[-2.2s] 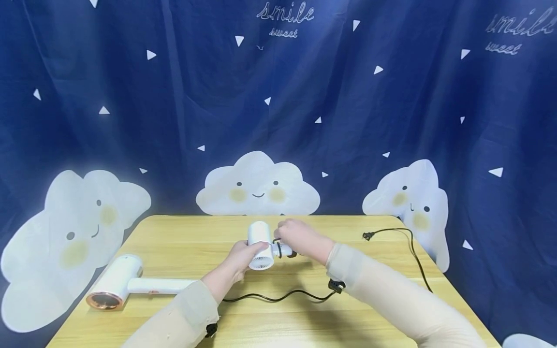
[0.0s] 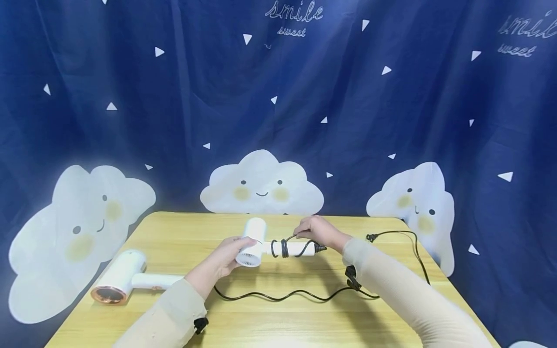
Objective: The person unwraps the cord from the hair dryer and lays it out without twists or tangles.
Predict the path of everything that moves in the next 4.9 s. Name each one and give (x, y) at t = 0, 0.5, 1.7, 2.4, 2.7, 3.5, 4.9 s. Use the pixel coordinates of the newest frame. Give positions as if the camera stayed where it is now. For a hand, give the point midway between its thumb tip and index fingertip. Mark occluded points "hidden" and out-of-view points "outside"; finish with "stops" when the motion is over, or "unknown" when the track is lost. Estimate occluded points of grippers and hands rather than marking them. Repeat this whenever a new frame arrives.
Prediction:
right hand: (293, 239) (298, 249) (298, 259) (299, 271) (304, 274) (302, 257) (301, 218)

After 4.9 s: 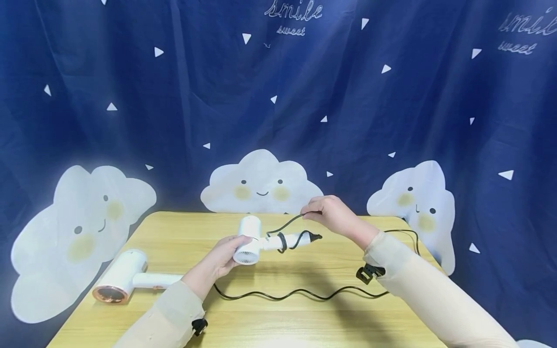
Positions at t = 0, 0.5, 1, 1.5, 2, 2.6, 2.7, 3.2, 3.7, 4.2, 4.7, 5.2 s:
small white hair dryer: (257, 242) (256, 241) (257, 241) (257, 242) (257, 242) (256, 240) (256, 241) (254, 239) (252, 238) (249, 237) stops
black power cord: (285, 238) (285, 238) (286, 239) (285, 239) (285, 240) (284, 242) (284, 243) (282, 242) (279, 243) (275, 243) stops
left hand: (249, 241) (250, 241) (250, 242) (249, 240) (249, 240) (248, 239) (248, 239) (247, 238) (244, 237) (242, 237) stops
right hand: (301, 218) (302, 215) (303, 217) (304, 222) (304, 224) (306, 237) (308, 240) (303, 252) (302, 262) (300, 268) (297, 275) (297, 270)

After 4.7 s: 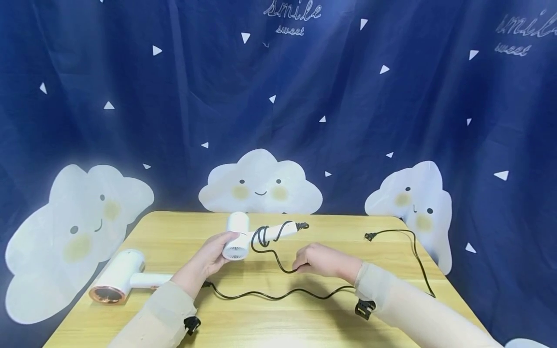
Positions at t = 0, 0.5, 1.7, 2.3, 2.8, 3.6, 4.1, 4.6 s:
black power cord: (272, 246) (271, 245) (275, 235) (279, 228) (281, 224) (283, 223) (283, 227) (283, 233)
right hand: (295, 275) (295, 269) (296, 239) (300, 224) (300, 211) (298, 208) (298, 213) (299, 222)

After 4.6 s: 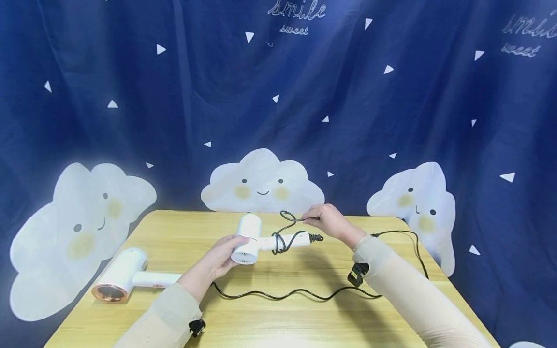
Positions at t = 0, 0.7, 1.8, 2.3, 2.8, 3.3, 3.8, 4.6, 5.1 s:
black power cord: (285, 233) (283, 241) (283, 244) (282, 247) (282, 249) (283, 248) (285, 244) (282, 237) (281, 233)
right hand: (301, 223) (306, 238) (303, 251) (302, 254) (302, 255) (304, 250) (305, 243) (303, 230) (303, 221)

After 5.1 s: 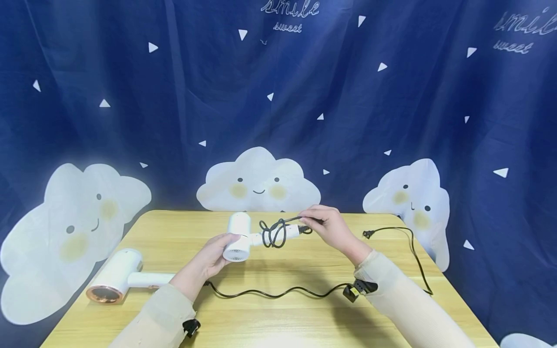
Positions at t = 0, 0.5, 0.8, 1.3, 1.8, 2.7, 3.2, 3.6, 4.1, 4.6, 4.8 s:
black power cord: (277, 232) (276, 225) (276, 222) (276, 219) (279, 220) (284, 226) (283, 228) (281, 231) (278, 239) stops
right hand: (298, 220) (299, 210) (300, 204) (301, 201) (303, 204) (304, 215) (304, 222) (307, 232) (304, 239) stops

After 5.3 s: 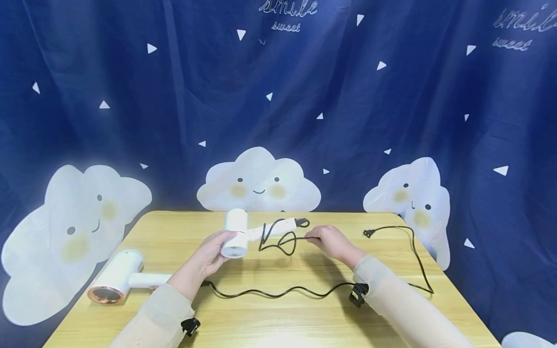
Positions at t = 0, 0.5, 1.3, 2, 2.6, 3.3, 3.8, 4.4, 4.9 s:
black power cord: (279, 240) (276, 243) (277, 242) (274, 237) (274, 228) (280, 214) (284, 203) (286, 198) (289, 199)
right hand: (305, 241) (304, 245) (302, 245) (295, 234) (290, 218) (290, 199) (295, 184) (296, 175) (301, 176)

